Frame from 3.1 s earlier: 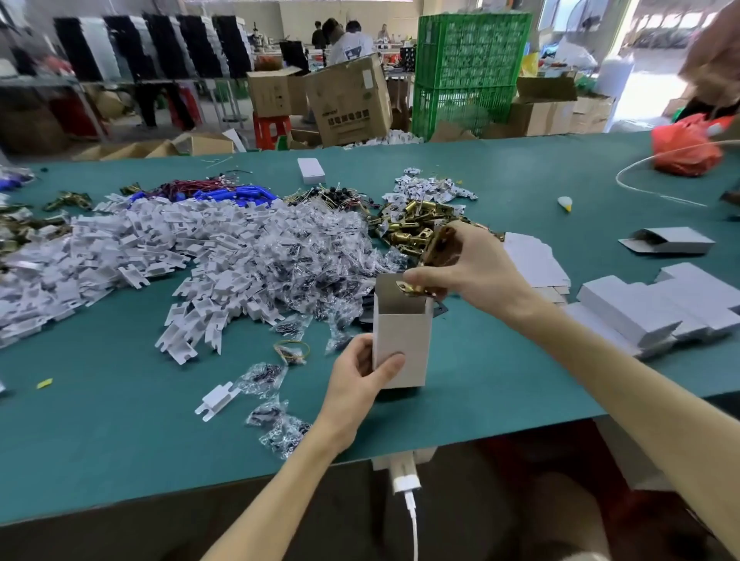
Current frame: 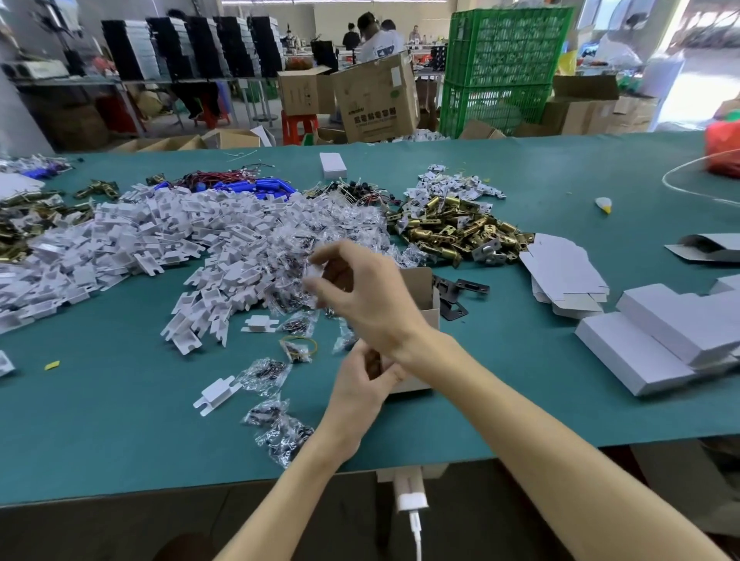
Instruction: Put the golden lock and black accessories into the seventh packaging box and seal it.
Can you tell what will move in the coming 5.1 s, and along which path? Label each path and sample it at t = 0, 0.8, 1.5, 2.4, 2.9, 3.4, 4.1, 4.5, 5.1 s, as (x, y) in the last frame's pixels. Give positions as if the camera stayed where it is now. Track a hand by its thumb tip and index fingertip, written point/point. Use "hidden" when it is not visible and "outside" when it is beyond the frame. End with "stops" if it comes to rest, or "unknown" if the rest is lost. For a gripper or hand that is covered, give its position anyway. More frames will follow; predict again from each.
white packaging box: (414, 330) (408, 338) (403, 337) (406, 337) (407, 337) (407, 339) (408, 340) (405, 354) (408, 331)
black lock plate: (449, 289) (449, 289) (449, 289) (452, 293) (412, 231) (401, 300) hidden hidden hidden
left hand: (412, 361)/(402, 346) (410, 357)/(396, 341) (404, 355)/(393, 338) (409, 357)/(395, 339) (408, 356)/(394, 340) (409, 357)/(395, 341) (411, 358)/(396, 342) (404, 367)/(397, 352) (408, 361)/(392, 365)
right hand: (309, 275)/(317, 262) (404, 292)/(412, 289) (461, 283)/(459, 276) (467, 300)/(470, 306) (430, 225)/(425, 213) (408, 279)/(401, 280) (398, 299)/(425, 324) (347, 301)/(347, 294) (337, 339)/(331, 337)

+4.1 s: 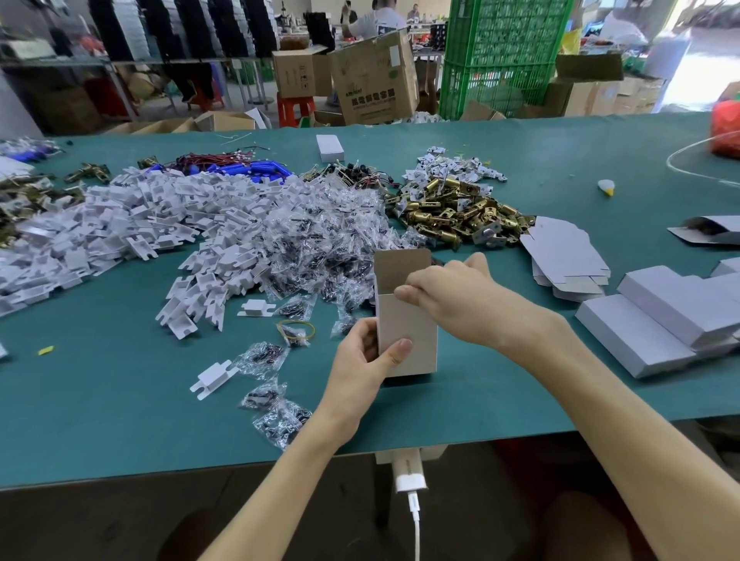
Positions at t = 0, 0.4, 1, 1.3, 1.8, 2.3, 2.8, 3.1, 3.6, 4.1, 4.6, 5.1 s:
white packaging box: (407, 323) (404, 337) (406, 314) (406, 314) (406, 314) (406, 325) (406, 321) (407, 321) (405, 322) (409, 343) (408, 349) (408, 362)
small clear bag of screws: (343, 324) (343, 324) hidden hidden hidden (357, 250) (417, 269) (414, 280) hidden hidden hidden hidden
left hand: (409, 341)/(395, 326) (402, 350)/(396, 335) (407, 345)/(391, 348) (407, 341)/(396, 341) (402, 348)/(403, 350) (406, 343)/(396, 329) (406, 339)/(395, 323) (407, 340)/(395, 324) (406, 334)/(375, 282) (394, 323)/(377, 285) (393, 325)/(386, 295) (389, 325)/(388, 321)
right hand: (396, 282)/(424, 307) (345, 283)/(344, 276) (335, 323)/(329, 321) (337, 323)/(327, 324) (339, 317)/(328, 318) (354, 223)/(352, 221) (407, 252)/(410, 254) (405, 261)/(411, 267) (411, 270)/(418, 256) (418, 309)/(427, 295) (415, 312)/(411, 309) (415, 314)/(409, 331)

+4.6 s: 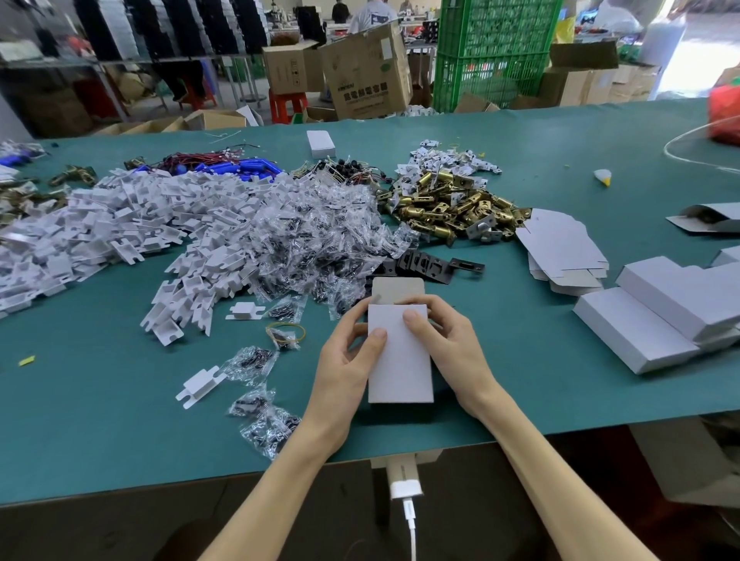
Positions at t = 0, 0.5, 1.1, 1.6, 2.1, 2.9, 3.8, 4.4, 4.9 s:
white packaging box: (400, 350) (401, 364) (402, 360) (401, 362) (402, 374) stops
left hand: (384, 326)/(376, 295) (380, 326)/(379, 322) (380, 306)/(396, 312) (379, 305)/(374, 280) (383, 311)/(385, 323) (378, 320)/(377, 324) (382, 318)/(380, 325) (387, 317)/(377, 328) (391, 319)/(374, 328)
right hand: (407, 312)/(402, 308) (407, 314)/(402, 332) (411, 308)/(401, 322) (405, 312)/(405, 285) (399, 315)/(398, 323) (396, 332)/(391, 310) (398, 334)/(397, 314) (391, 338)/(418, 328) (393, 331)/(407, 304)

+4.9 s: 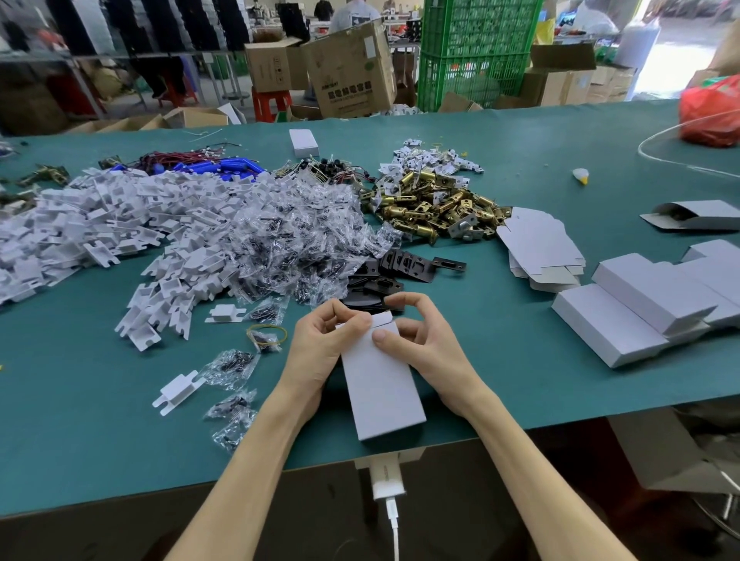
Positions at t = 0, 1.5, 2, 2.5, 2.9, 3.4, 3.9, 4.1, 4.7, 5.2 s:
white packaging box: (380, 377) (387, 376) (384, 374) (387, 372) (391, 365) (398, 359) (398, 359) (400, 361) (437, 364) (473, 350)
left hand: (372, 319)/(355, 329) (380, 316)/(363, 328) (377, 311)/(366, 319) (372, 314)/(366, 318) (370, 321)/(375, 311) (373, 312)/(377, 308) (365, 312)/(367, 313) (359, 309)/(371, 312) (378, 329)/(392, 314) (341, 327)/(359, 316)
right hand: (374, 332)/(388, 304) (382, 325)/(376, 311) (372, 335)/(374, 300) (376, 329)/(374, 303) (385, 321)/(383, 307) (395, 312)/(396, 311) (392, 313)/(398, 313) (393, 312)/(395, 312) (410, 319)/(411, 292) (387, 336)/(404, 302)

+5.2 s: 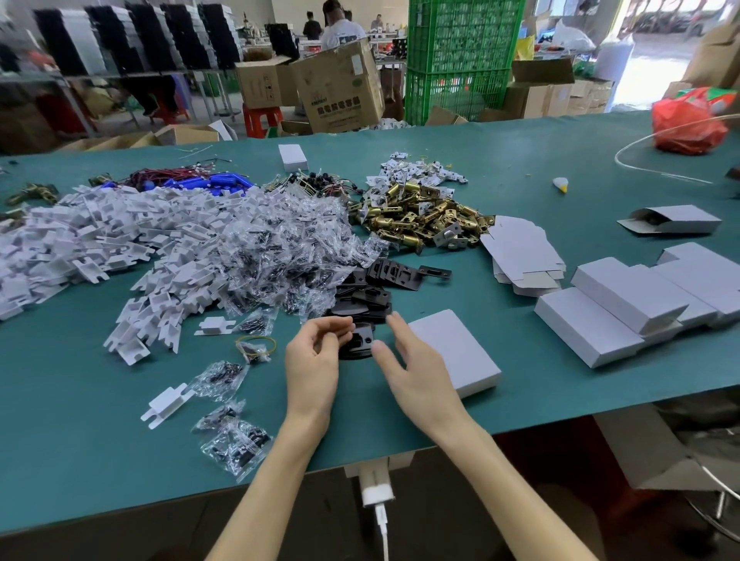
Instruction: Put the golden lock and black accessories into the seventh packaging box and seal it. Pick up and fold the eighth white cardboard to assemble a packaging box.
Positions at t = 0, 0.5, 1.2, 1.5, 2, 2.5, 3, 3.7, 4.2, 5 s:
white packaging box: (453, 353) (542, 325) (574, 318) stops
white cardboard box blank: (523, 246) (523, 246) (523, 246) (526, 243) (524, 246) (525, 243) (445, 265) (314, 307) (343, 301) (357, 300)
left hand: (330, 336)/(347, 324) (333, 337)/(351, 327) (337, 343)/(364, 331) (338, 343)/(364, 331) (345, 344)/(364, 334) (343, 341)/(362, 331) (355, 329)/(366, 317) (323, 308)/(352, 306) (353, 328)/(347, 318) (365, 331)/(363, 327)
right hand: (373, 343)/(390, 309) (470, 314)/(474, 293) (489, 296)/(490, 280) (502, 285)/(517, 297) (514, 285)/(527, 285) (537, 257)/(534, 281) (513, 260)/(497, 285) (376, 325)/(363, 328) (384, 333)/(384, 320) (391, 319)/(408, 277)

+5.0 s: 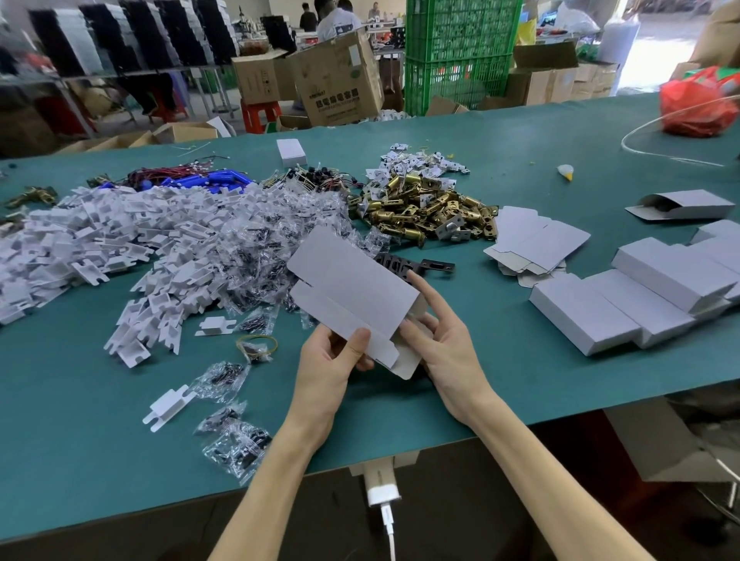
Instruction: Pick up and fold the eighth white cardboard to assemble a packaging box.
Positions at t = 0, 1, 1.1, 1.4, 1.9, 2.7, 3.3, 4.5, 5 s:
white cardboard box blank: (356, 298) (351, 314) (346, 317) (340, 326) (377, 347) (358, 344) (372, 348) (376, 387) (390, 393)
left hand: (366, 329)/(365, 324) (374, 325)/(369, 310) (373, 322)/(367, 308) (359, 316)/(341, 309) (366, 327)/(371, 324) (342, 320)/(337, 326) (363, 320)/(358, 293) (347, 320)/(368, 333) (353, 320)/(353, 308)
right hand: (393, 316)/(409, 272) (395, 320)/(385, 306) (393, 320)/(377, 314) (376, 340)/(363, 350) (386, 326)/(386, 325) (375, 347)/(383, 308) (387, 323)/(403, 280) (389, 328)/(389, 329) (390, 327)/(387, 306)

